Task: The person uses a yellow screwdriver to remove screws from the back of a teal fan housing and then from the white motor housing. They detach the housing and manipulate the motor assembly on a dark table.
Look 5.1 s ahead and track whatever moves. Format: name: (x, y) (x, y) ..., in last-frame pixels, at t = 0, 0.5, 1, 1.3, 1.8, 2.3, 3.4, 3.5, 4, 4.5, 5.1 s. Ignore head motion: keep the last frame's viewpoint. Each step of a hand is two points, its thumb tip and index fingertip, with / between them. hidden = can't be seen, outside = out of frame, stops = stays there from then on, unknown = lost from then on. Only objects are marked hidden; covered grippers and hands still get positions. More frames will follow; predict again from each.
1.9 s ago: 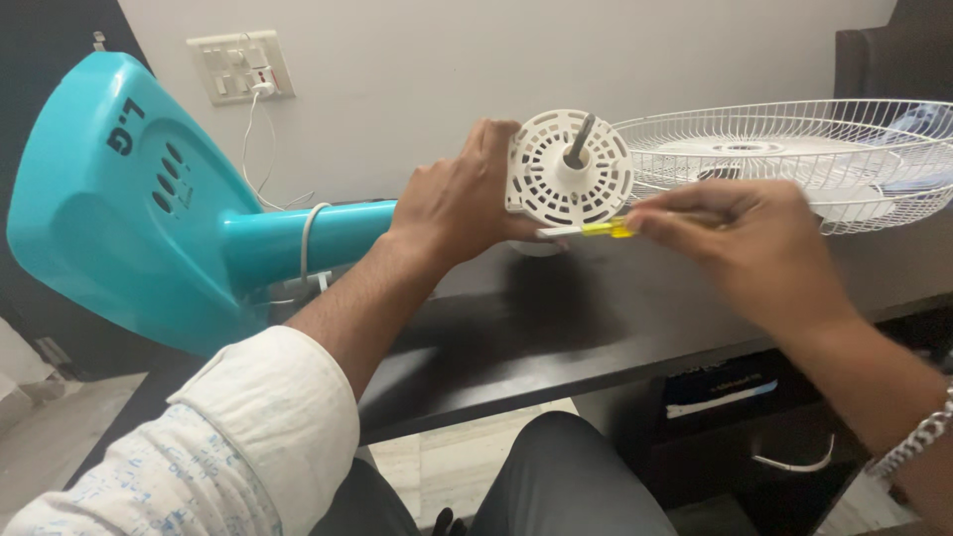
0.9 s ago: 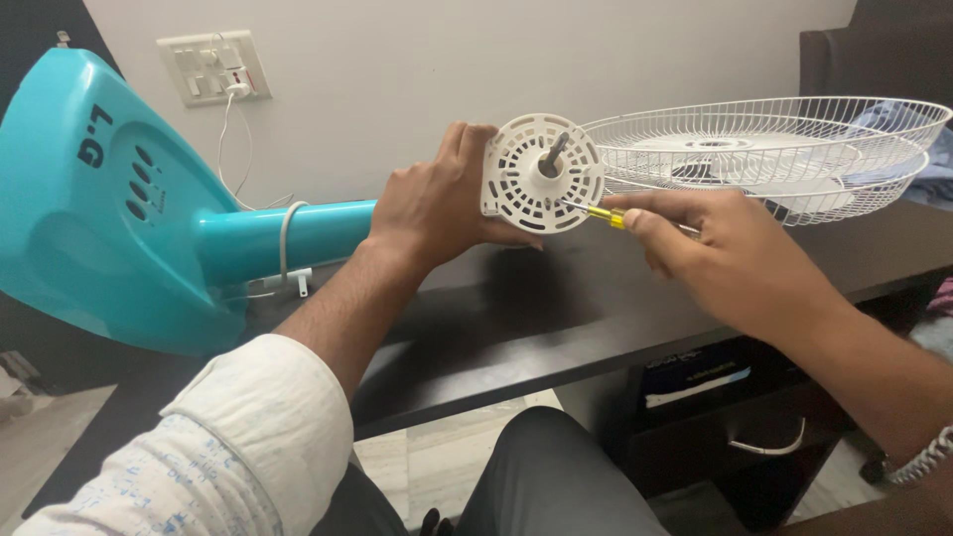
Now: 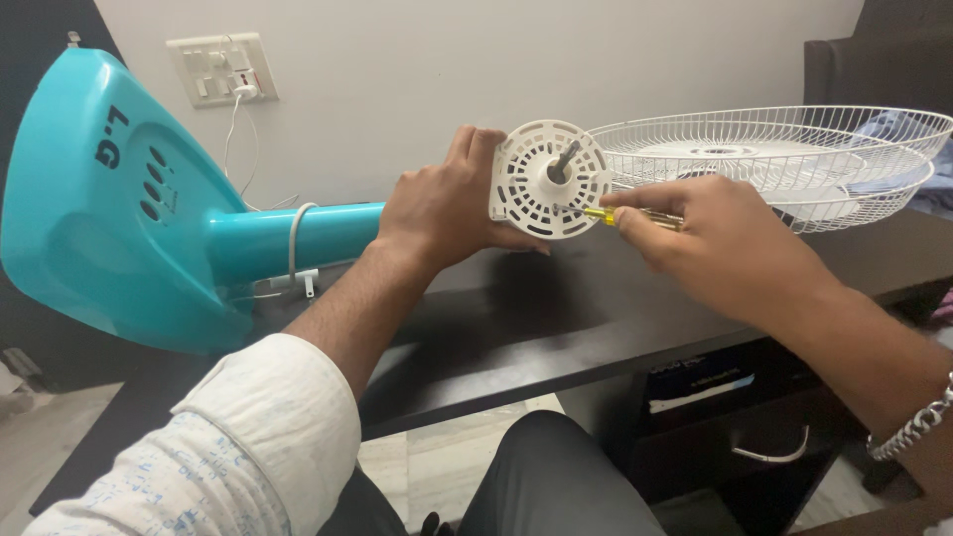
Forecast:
yellow screwdriver: (614, 216) (606, 205) (616, 169) (613, 170) (585, 201) (600, 172) (605, 172) (597, 175) (597, 168) (587, 150) (576, 161)
right hand: (617, 218)/(605, 202) (610, 203)/(623, 203) (612, 139)/(652, 136) (628, 126)/(644, 132) (678, 134)/(640, 199) (626, 118)/(642, 119) (587, 189)/(594, 127) (588, 191)/(587, 133) (600, 163)/(602, 112) (575, 147)/(589, 68) (573, 171)/(564, 110)

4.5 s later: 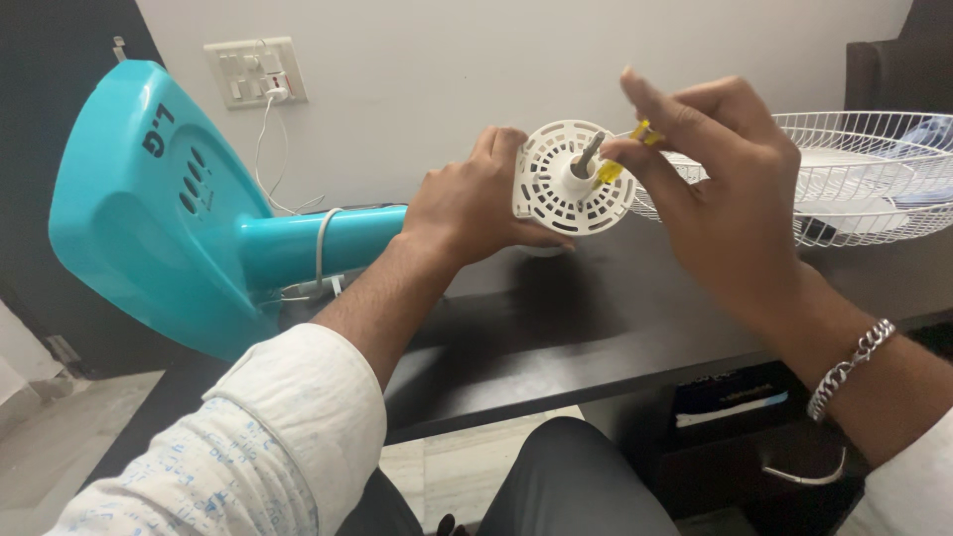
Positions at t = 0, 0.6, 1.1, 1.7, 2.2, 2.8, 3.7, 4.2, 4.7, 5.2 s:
right hand: (606, 155)/(624, 77) (604, 179)/(598, 118) (619, 157)/(629, 97) (605, 164)/(629, 86) (604, 167)/(628, 105) (612, 164)/(631, 94) (625, 163)/(629, 131) (623, 163)/(622, 107) (616, 160)/(629, 101) (614, 151)/(621, 85)

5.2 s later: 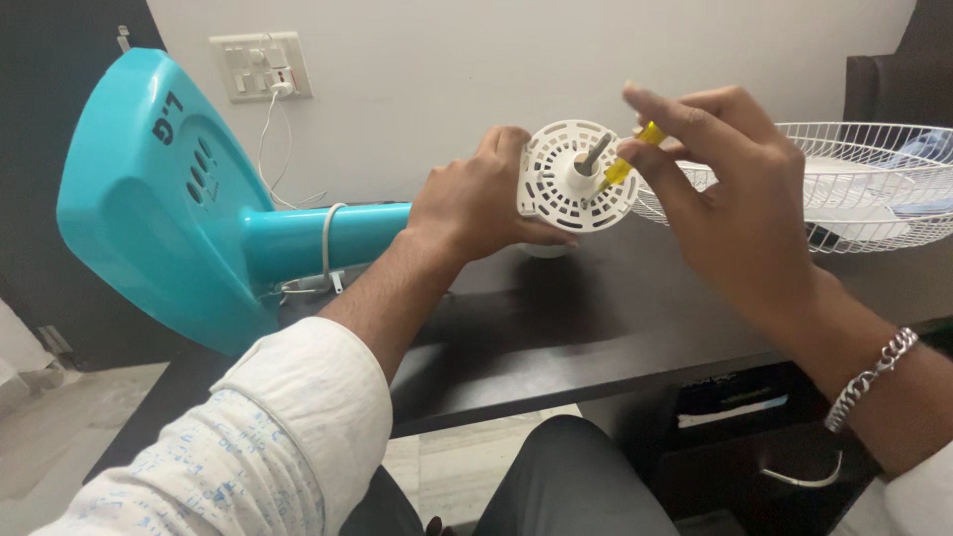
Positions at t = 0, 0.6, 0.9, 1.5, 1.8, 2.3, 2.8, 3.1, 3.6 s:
yellow screwdriver: (628, 159) (631, 132) (642, 111) (674, 97) (663, 114) (631, 127) (614, 144) (616, 138) (720, 214)
left hand: (569, 248)/(519, 145) (576, 243)/(518, 144) (584, 242)/(519, 143) (588, 227)/(517, 147) (585, 219)/(514, 144) (586, 221)/(514, 144) (587, 220)/(515, 142) (585, 219)/(515, 143) (582, 211)/(511, 142)
right hand: (620, 156)/(629, 90) (635, 125)/(649, 41) (610, 120)/(633, 30) (672, 82)/(689, 60) (614, 135)/(622, 120) (601, 172)/(610, 149) (599, 177)/(613, 141) (600, 170)/(608, 129) (694, 244)/(713, 209)

